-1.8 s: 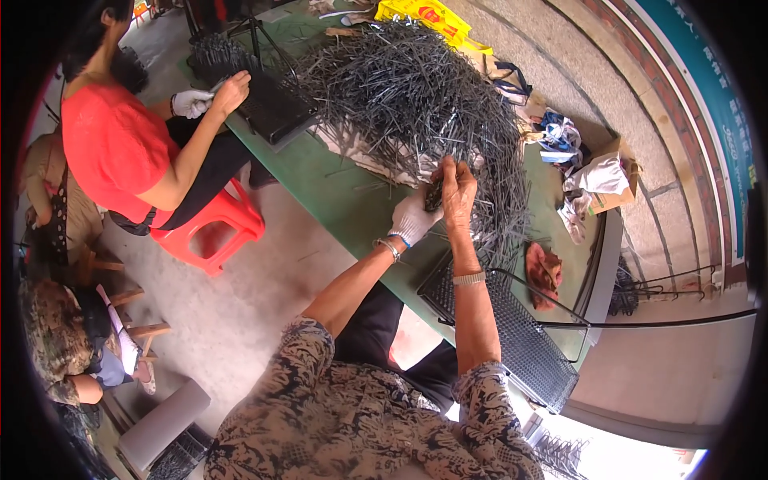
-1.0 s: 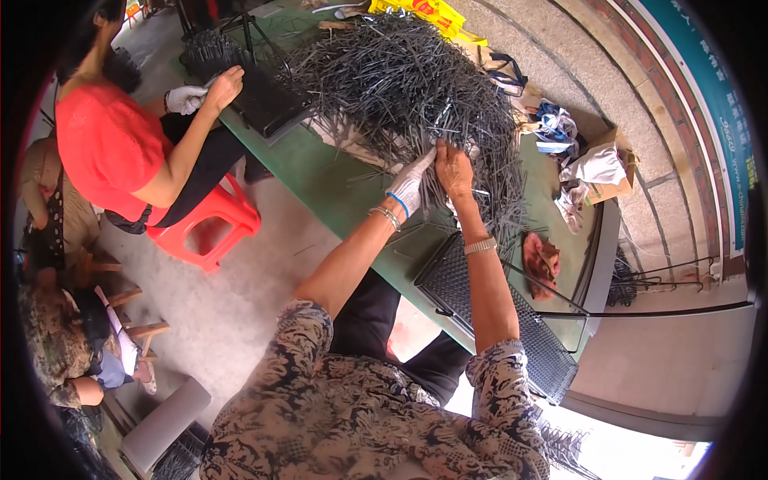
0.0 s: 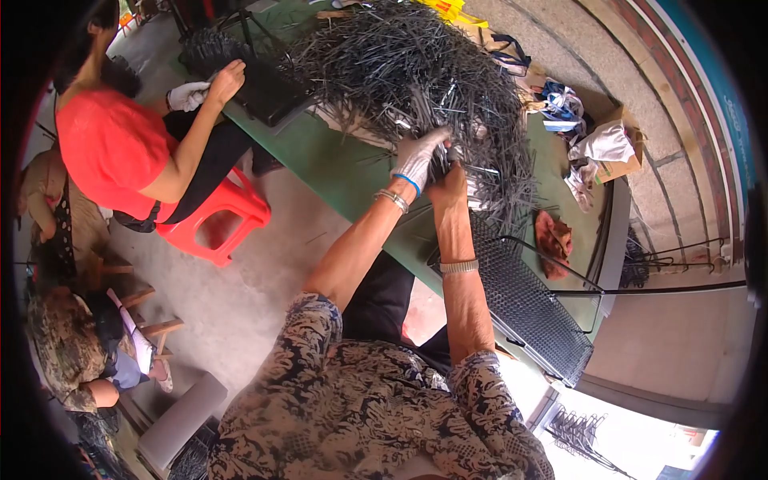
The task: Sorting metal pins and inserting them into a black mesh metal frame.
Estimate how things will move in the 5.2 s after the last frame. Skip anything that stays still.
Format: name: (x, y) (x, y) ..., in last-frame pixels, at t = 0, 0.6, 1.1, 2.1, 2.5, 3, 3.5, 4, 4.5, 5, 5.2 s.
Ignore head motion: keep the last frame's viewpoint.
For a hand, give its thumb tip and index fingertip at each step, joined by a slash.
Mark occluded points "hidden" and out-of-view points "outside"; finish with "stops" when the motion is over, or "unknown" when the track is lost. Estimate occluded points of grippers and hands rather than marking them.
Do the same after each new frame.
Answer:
bundle of metal pins: (442, 161) (413, 159) (404, 171) (389, 168) (405, 172) (402, 182) (368, 167) (359, 179) (401, 178) (406, 167) (405, 185)
left hand: (447, 128)/(446, 132) (414, 169)/(411, 154) (417, 176)/(407, 158) (394, 151)/(397, 161) (398, 140)/(407, 149) (407, 155)/(413, 161) (383, 168)/(374, 160) (366, 162)/(366, 164) (406, 153)/(416, 160) (426, 170)/(421, 164) (421, 190)/(415, 180)
right hand: (453, 152)/(438, 136) (395, 151)/(410, 144) (405, 149)/(408, 146) (446, 153)/(435, 151) (435, 175)/(428, 170) (423, 185)/(444, 169) (405, 221)/(408, 204) (408, 198)/(402, 189) (413, 162)/(415, 168) (430, 147)/(420, 153) (435, 164)/(416, 172)

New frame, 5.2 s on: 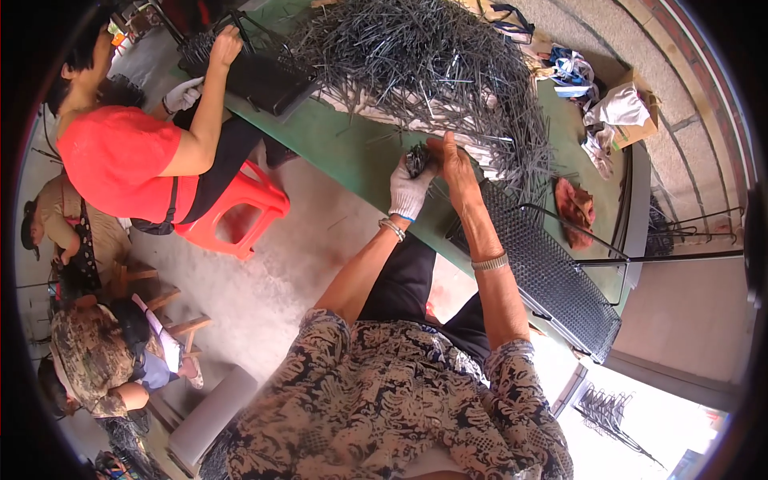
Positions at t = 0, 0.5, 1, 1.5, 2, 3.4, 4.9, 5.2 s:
bundle of metal pins: (418, 160) (429, 162) (443, 173) (465, 221) (472, 248) (413, 169) (488, 283) (484, 287)
left hand: (434, 163)/(427, 154) (446, 165)/(437, 160) (459, 159)/(465, 161) (479, 225)/(473, 232) (500, 224)/(496, 247) (427, 170)/(418, 162) (500, 292)/(500, 294) (497, 288)/(495, 292)
right hand: (445, 135)/(427, 146) (473, 145)/(461, 144) (488, 170)/(484, 153) (502, 229)/(496, 187) (482, 260)/(491, 223) (490, 232)/(468, 230) (552, 311)/(538, 301) (550, 303)/(537, 295)

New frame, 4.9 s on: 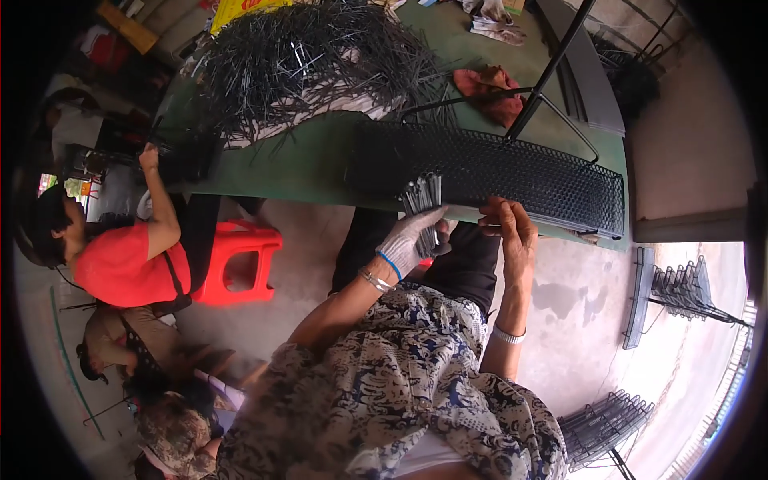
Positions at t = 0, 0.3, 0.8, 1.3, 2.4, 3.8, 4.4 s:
bundle of metal pins: (424, 211) (429, 217) (416, 217) (394, 213) (434, 206) (431, 214) (424, 214)
single metal pin: hidden hidden hidden hidden (462, 197) (625, 188) (621, 184)
left hand: (440, 214)/(445, 216) (442, 212)/(445, 216) (434, 216)/(440, 220) (409, 211)/(417, 214) (449, 210)/(452, 209) (446, 212)/(448, 217) (439, 209)/(441, 214)
right hand: (505, 204)/(490, 203) (494, 197)/(484, 196) (441, 191)/(442, 196) (415, 183)/(415, 183) (470, 187)/(466, 190) (641, 188)/(639, 189) (633, 182)/(631, 181)

